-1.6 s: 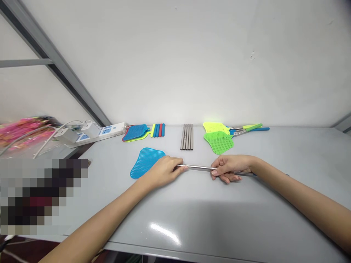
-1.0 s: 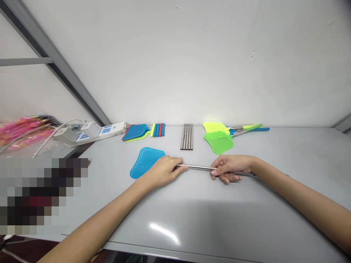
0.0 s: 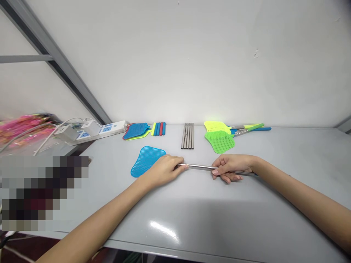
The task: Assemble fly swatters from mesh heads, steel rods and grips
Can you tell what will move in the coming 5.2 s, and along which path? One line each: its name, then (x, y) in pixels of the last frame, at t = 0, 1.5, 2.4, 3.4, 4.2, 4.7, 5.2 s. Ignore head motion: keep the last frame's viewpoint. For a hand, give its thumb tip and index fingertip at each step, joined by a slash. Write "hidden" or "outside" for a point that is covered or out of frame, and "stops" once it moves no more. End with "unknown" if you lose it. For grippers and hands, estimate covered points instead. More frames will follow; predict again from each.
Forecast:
blue fly swatter with steel rod and blue grip: (205, 167) (203, 165) (205, 164) (201, 165) (202, 158) (197, 165) (180, 173)
left hand: (188, 167)/(180, 172) (191, 152)/(184, 161) (199, 150)/(193, 157) (208, 180)/(208, 189) (160, 144)/(173, 149) (150, 140)/(155, 139) (130, 126)/(134, 131)

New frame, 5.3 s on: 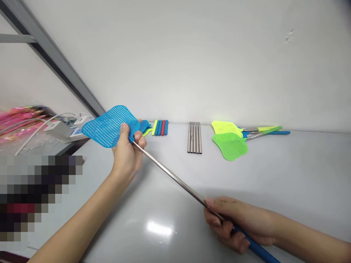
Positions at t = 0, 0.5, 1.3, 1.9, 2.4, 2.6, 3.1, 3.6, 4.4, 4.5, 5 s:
blue fly swatter with steel rod and blue grip: (185, 186) (194, 192) (195, 196) (200, 191) (215, 166) (216, 166) (218, 169) stops
left hand: (126, 125)/(133, 127) (143, 146)/(151, 142) (146, 156)/(160, 166) (150, 153)/(162, 148) (170, 156)/(181, 159) (180, 160)/(190, 163) (184, 159)/(185, 170) (195, 168)/(196, 172) (204, 173)/(201, 172) (203, 172)/(201, 171) (201, 169)/(201, 169)
right hand: (206, 197)/(217, 224) (210, 199)/(228, 223) (209, 200)/(233, 224) (218, 192)/(242, 224) (221, 170)/(218, 175) (225, 168)/(216, 161) (220, 163)/(209, 169) (219, 165)/(206, 169) (216, 169)/(211, 189) (217, 168)/(214, 189) (217, 167)/(215, 187)

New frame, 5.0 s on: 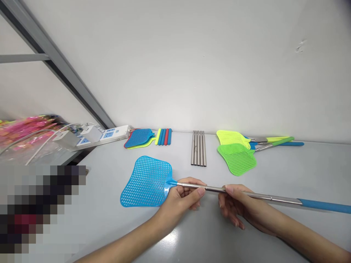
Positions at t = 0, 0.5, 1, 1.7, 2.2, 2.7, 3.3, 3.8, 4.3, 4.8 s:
blue fly swatter with steel rod and blue grip: (222, 190) (224, 188) (224, 187) (227, 183) (229, 186) (229, 186) (228, 189) (227, 186) stops
left hand: (206, 188)/(206, 187) (195, 178)/(203, 196) (188, 176)/(202, 183) (170, 168)/(186, 174) (184, 173)/(189, 176) (186, 173)/(191, 177) (184, 177)/(193, 182) (183, 175)/(192, 177) (186, 175)/(196, 180) (185, 175)/(195, 176)
right hand: (224, 186)/(221, 208) (226, 184)/(224, 206) (226, 183)/(224, 205) (230, 181)/(229, 202) (234, 180)/(236, 203) (231, 182)/(236, 205) (230, 184)/(234, 212) (229, 181)/(233, 206) (229, 180)/(233, 202) (230, 180)/(235, 202)

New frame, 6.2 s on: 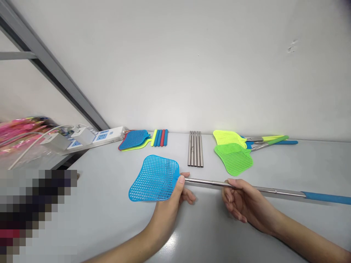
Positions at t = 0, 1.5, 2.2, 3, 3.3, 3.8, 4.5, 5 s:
blue fly swatter with steel rod and blue grip: (224, 184) (224, 184) (224, 184) (225, 184) (225, 184) (228, 181) (229, 183) (231, 190)
left hand: (183, 175)/(189, 174) (184, 175)/(188, 173) (182, 177)/(186, 173) (182, 176)/(186, 172) (183, 177)/(186, 173) (181, 176)/(180, 181) (183, 179)/(190, 163) (194, 194)/(198, 195)

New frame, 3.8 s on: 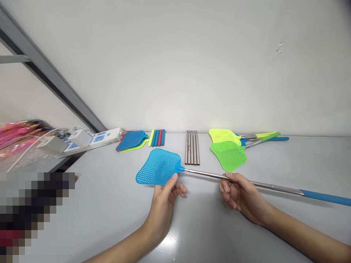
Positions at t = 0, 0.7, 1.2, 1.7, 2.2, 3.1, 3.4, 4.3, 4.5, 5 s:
blue fly swatter with steel rod and blue grip: (223, 177) (223, 179) (226, 185) (228, 189) (226, 188) (226, 181) (226, 185) stops
left hand: (178, 174)/(177, 179) (180, 177)/(186, 161) (190, 191)/(195, 191) (196, 203)/(193, 213) (194, 197)/(197, 197) (160, 154)/(158, 156) (164, 157)/(161, 163) (188, 188)/(187, 193) (188, 190)/(183, 199) (191, 192)/(186, 198)
right hand: (224, 172)/(229, 192) (223, 173)/(226, 193) (223, 179)/(227, 202) (222, 178)/(230, 206) (222, 177)/(229, 203) (236, 166)/(234, 195) (246, 166)/(233, 200) (227, 169)/(228, 198) (225, 171)/(227, 198) (225, 172)/(227, 198)

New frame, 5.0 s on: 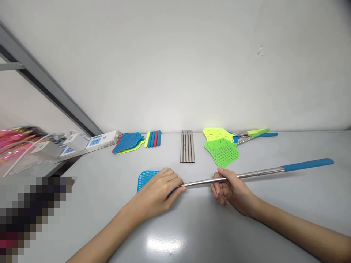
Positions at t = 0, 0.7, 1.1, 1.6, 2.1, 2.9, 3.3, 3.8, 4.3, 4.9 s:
blue fly swatter with steel rod and blue grip: (218, 180) (218, 180) (218, 179) (219, 177) (217, 173) (214, 173) (215, 172) (215, 175) (211, 186) (214, 203)
left hand: (185, 188)/(181, 195) (185, 189)/(184, 192) (184, 188)/(187, 188) (184, 187)/(195, 175) (200, 210)/(214, 197) (178, 173)/(180, 176) (178, 175)/(178, 170) (175, 174)/(172, 162) (187, 189)/(193, 191) (192, 197)/(183, 239)
right hand: (217, 167)/(219, 192) (216, 168)/(218, 192) (216, 168)/(218, 192) (215, 167)/(216, 188) (218, 164)/(219, 183) (219, 164)/(222, 186) (219, 164)/(221, 185) (217, 167)/(219, 187) (212, 175)/(215, 197) (212, 189)/(227, 232)

